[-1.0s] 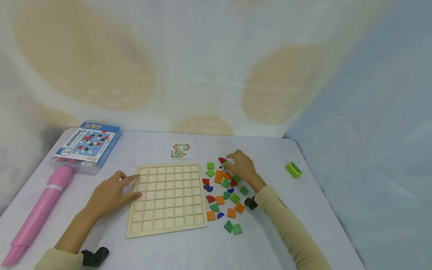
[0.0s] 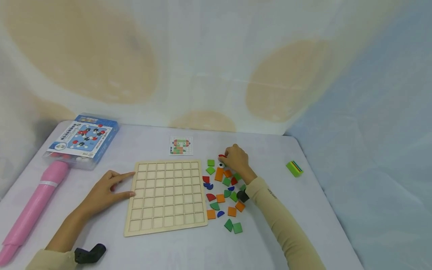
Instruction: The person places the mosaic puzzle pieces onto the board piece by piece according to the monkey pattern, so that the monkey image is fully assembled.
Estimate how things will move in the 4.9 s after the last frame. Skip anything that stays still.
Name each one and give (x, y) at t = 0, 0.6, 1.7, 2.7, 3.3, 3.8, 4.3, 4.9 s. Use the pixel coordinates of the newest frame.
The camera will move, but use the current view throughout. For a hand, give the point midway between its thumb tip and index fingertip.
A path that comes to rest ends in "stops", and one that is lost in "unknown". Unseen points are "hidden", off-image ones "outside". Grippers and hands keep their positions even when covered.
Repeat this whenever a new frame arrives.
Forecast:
red quarter-circle tile: (221, 156) (221, 158) (172, 165) (151, 174) stops
light green square tile: (211, 163) (211, 163) (211, 163) (211, 163) (211, 163) (211, 163) (186, 167) (160, 174)
right hand: (224, 159) (224, 160) (174, 167) (152, 176) (185, 160) (213, 164) (188, 169) (163, 177)

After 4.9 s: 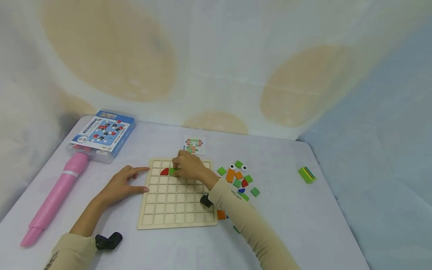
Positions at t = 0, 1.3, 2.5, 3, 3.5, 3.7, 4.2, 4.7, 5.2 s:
light green square tile: (238, 164) (235, 160) (182, 172) stops
light green square tile: (221, 171) (221, 171) hidden (221, 170) (193, 171) stops
right hand: (175, 174) (235, 162) (200, 167) (222, 172) (194, 172) (191, 173) (201, 168) (247, 184) (248, 183)

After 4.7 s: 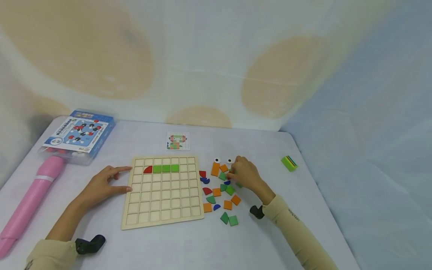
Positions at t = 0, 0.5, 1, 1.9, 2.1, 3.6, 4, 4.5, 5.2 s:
red quarter-circle tile: (229, 175) (228, 173) (226, 172) (228, 173) (229, 173) (210, 168) (185, 168) stops
right hand: (230, 176) (232, 176) (228, 172) (228, 171) (229, 173) (209, 170) (185, 169) (181, 169) (208, 182)

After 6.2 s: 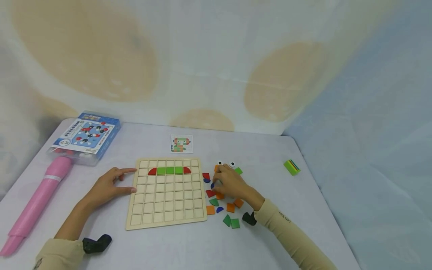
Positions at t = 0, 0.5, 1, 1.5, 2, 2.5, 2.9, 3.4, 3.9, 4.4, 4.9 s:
blue semicircle tile: (213, 185) (169, 178) (144, 178) stops
orange square tile: (225, 169) (225, 169) (225, 169) (225, 169) (225, 169) (225, 169) (225, 169) (225, 168) (225, 168) (224, 168) (161, 177)
right hand: (214, 186) (171, 180) (146, 181) (143, 179) (145, 177) (145, 180) (148, 177) (214, 165) (226, 169) (225, 170) (164, 178)

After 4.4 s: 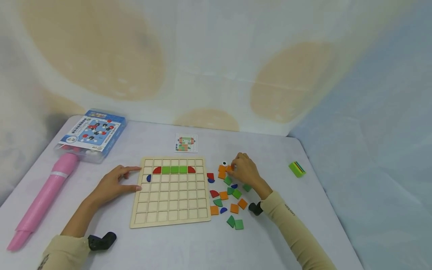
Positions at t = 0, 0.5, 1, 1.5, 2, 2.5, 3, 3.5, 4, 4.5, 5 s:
orange square tile: (229, 169) (166, 177) (156, 178) stops
round white eye tile: (224, 164) (224, 164) (224, 164) (224, 164) (224, 164) (225, 164) (226, 164) (197, 168) (166, 176) stops
right hand: (230, 170) (168, 178) (157, 179) (183, 169) (229, 162) (227, 164) (227, 165) (198, 168) (167, 178) (165, 179) (188, 169)

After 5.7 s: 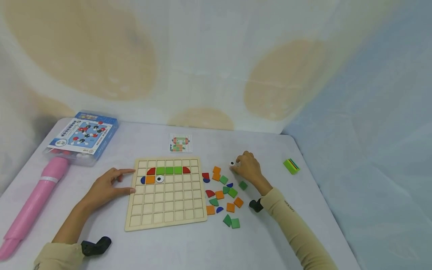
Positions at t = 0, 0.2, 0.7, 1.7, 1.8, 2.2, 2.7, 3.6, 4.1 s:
round white eye tile: (232, 164) (232, 163) (229, 163) (222, 163) (213, 164) (180, 175) (177, 178) stops
right hand: (235, 166) (234, 165) (232, 165) (222, 165) (215, 166) (183, 177) (179, 180) (216, 169) (218, 171)

